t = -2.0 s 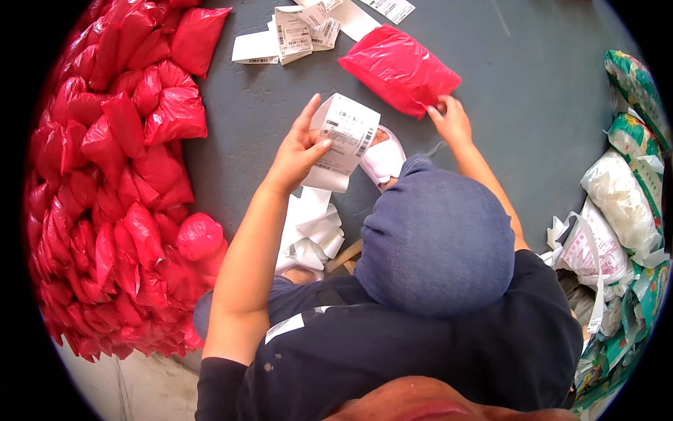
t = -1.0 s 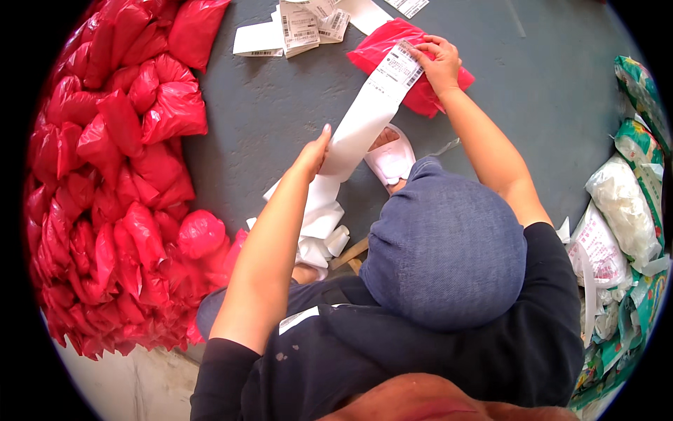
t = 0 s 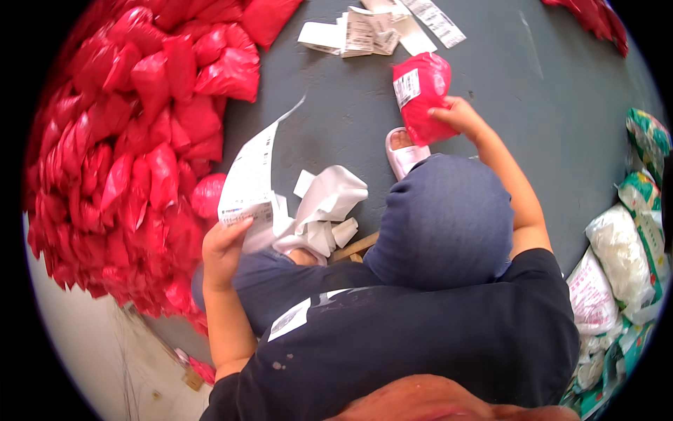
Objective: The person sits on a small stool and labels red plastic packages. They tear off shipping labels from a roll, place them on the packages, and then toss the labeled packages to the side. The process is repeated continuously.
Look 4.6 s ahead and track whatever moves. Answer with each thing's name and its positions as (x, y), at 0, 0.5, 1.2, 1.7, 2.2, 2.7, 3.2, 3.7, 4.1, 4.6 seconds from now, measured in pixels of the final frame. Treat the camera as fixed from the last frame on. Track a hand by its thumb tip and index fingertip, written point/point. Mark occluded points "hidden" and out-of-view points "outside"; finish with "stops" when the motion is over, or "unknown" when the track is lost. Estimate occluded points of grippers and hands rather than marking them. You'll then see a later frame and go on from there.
red plastic package: (209, 196) (209, 196) (209, 196) (219, 174) (431, 88) (449, 82) (442, 91) (439, 86) (444, 98) (445, 97)
strip of shipping labels on white backing paper: (258, 189) (268, 229) (223, 264) (217, 273) (269, 258) (307, 225) (354, 161) (349, 158) (382, 141) (396, 152)
white shipping label: hidden hidden hidden hidden hidden hidden hidden hidden (395, 148) (417, 129)
left hand: (246, 232)/(253, 221) (261, 259)/(275, 249) (242, 325)/(245, 311) (234, 328)/(243, 315) (260, 273)/(273, 265) (282, 221)/(295, 215) (332, 171)/(350, 164) (326, 168)/(345, 165) (381, 156)/(400, 125) (420, 126)/(422, 120)

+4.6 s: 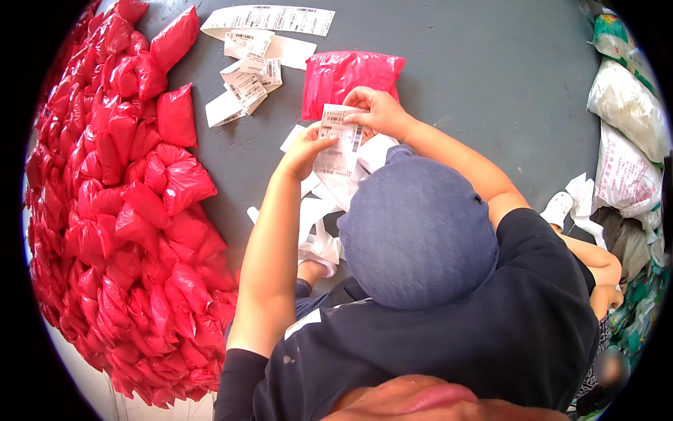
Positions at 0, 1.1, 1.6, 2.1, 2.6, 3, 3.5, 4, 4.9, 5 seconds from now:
red plastic package: (352, 82) (352, 82) (351, 82) (330, 112) hidden hidden hidden hidden hidden hidden
red plastic package: (259, 313) (259, 313) (259, 313) (259, 313) (259, 313) (259, 313) (276, 303) (243, 303) (396, 69) (367, 77)
strip of shipping labels on white backing paper: (332, 174) (302, 229) (287, 272) (290, 276) (287, 336) (275, 342) (274, 344) (267, 338) (300, 262) (302, 239)
white shipping label: (341, 137) (368, 79) (364, 75) (342, 119) hidden hidden hidden hidden hidden hidden
left hand: (338, 135)/(340, 126) (283, 245)/(288, 237) (274, 322)/(286, 310) (285, 322)/(293, 310) (338, 353)/(340, 344) (319, 360)/(321, 352) (298, 374)/(301, 375) (291, 371)/(293, 368) (276, 271)/(289, 264) (281, 233)/(291, 222)
right hand: (349, 119)/(347, 107) (381, 51)/(399, 47) (376, 43)/(387, 53) (349, 117)/(350, 119) unknown

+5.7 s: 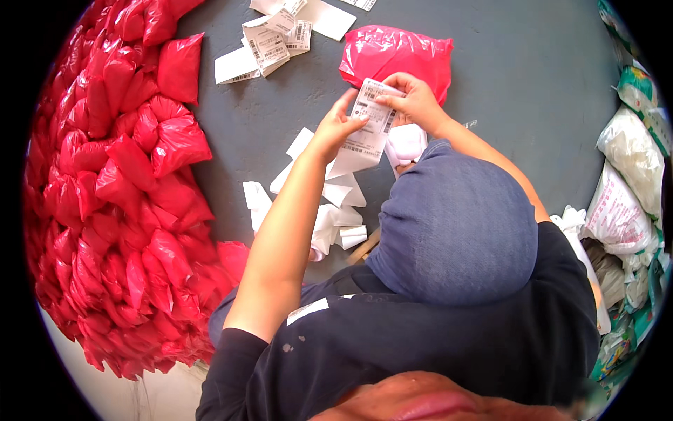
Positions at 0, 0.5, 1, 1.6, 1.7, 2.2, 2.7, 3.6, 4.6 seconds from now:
red plastic package: (397, 60) (397, 60) (397, 60) (370, 152) (386, 130) hidden hidden hidden hidden
red plastic package: (181, 145) (181, 145) (181, 145) (181, 145) (181, 145) (181, 145) (181, 145) (373, 78) (421, 50)
strip of shipping labels on white backing paper: (347, 163) (375, 126) (319, 207) (260, 232) (265, 256) (242, 301) (217, 285) (264, 278) (367, 164)
white shipping label: (371, 118) (394, 48) (384, 59) (344, 170) (370, 149) hidden hidden hidden hidden
white shipping label: hidden hidden hidden (262, 269) (265, 286) (282, 332) (282, 329) (283, 324) (394, 110)
left hand: (366, 118)/(365, 101) (353, 99)/(376, 113) (326, 198)/(322, 200) (257, 287)/(258, 276) (261, 308)/(262, 298) (279, 336)/(282, 332) (251, 345)/(249, 334) (280, 335)/(279, 327) (391, 112)/(391, 107)
right hand: (379, 97)/(381, 88) (394, 31)/(398, 26) (371, 61)/(379, 27) (392, 147)/(411, 142) (399, 59)/(409, 53) outside (218, 155)/(229, 148) (404, 26)/(423, 48) (406, 91)/(407, 86)

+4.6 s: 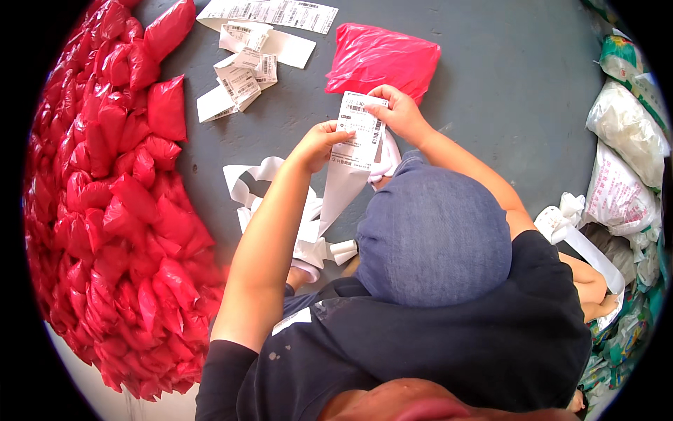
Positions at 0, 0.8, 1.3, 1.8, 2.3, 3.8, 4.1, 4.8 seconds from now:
red plastic package: (383, 62) (383, 62) (376, 66) (323, 195) hidden hidden hidden hidden
red plastic package: (237, 281) (237, 281) (237, 281) (237, 281) (237, 281) (372, 76) (368, 66) (354, 65)
strip of shipping labels on white backing paper: (339, 184) (308, 199) (273, 220) (247, 314) (231, 325) (265, 274) (288, 205) (349, 141)
white shipping label: (359, 128) (367, 81) (373, 73) (338, 206) hidden hidden hidden hidden
white shipping label: hidden hidden (266, 224) (263, 329) (266, 344) (277, 293) (296, 158) (340, 92)
left hand: (354, 132)/(357, 125) (314, 186)/(322, 200) (267, 237)/(268, 227) (256, 337)/(258, 331) (264, 350)/(267, 340) (262, 303)/(269, 294) (289, 186)/(290, 158) (345, 127)/(347, 123)
right hand: (367, 108)/(368, 103) (362, 72)/(373, 42) (407, 41)/(429, 37) (311, 135)/(329, 138) unknown

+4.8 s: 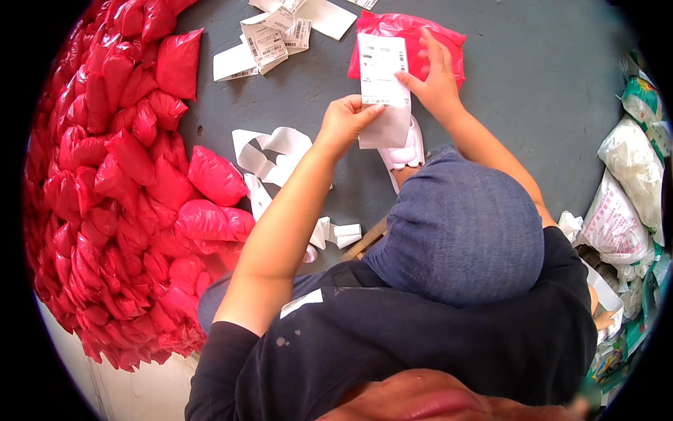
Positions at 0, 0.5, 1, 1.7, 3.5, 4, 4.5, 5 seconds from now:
strip of shipping labels on white backing paper: (384, 124) (390, 131) (378, 119) (324, 157) hidden (280, 220) (234, 274) (221, 363)
white shipping label: (384, 72) (380, 112) (397, 73) (425, 34) hidden hidden hidden hidden
left hand: (383, 109)/(383, 105) (383, 124)/(383, 124) (371, 129)/(376, 124) (332, 160)/(336, 156) unknown
right hand: (402, 68)/(415, 40) (385, 115)/(383, 107) (426, 54)/(424, 55) (412, 63)/(416, 57) outside (317, 229)/(278, 209) (262, 205)/(256, 201) (172, 409)/(140, 391)

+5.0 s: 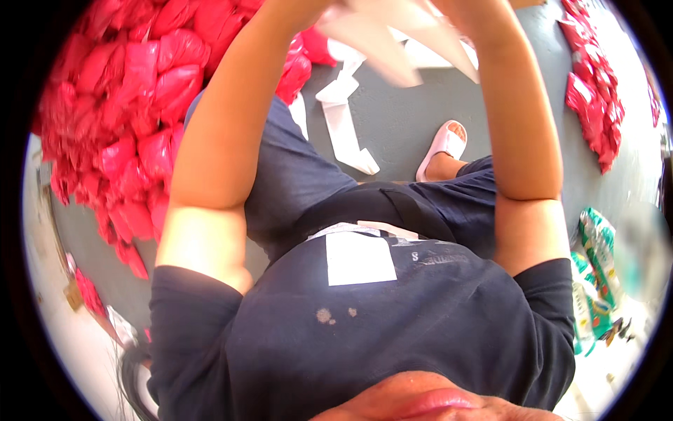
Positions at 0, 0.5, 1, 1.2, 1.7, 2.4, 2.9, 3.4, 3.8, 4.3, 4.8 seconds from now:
strip of shipping labels on white backing paper: (379, 44) outside (469, 159) (464, 148) (585, 101) (506, 27) (481, 131) (610, 210) (627, 257) (625, 302) (580, 354)
right hand: outside (385, 76)/(376, 75) (533, 70)/(541, 67) (463, 122)/(484, 75) (611, 105)/(625, 94) (510, 22)/(516, 16) (488, 123)/(475, 115) (608, 222)/(605, 224) (634, 258)/(631, 255) (631, 310)/(626, 306) (568, 355)/(573, 343)

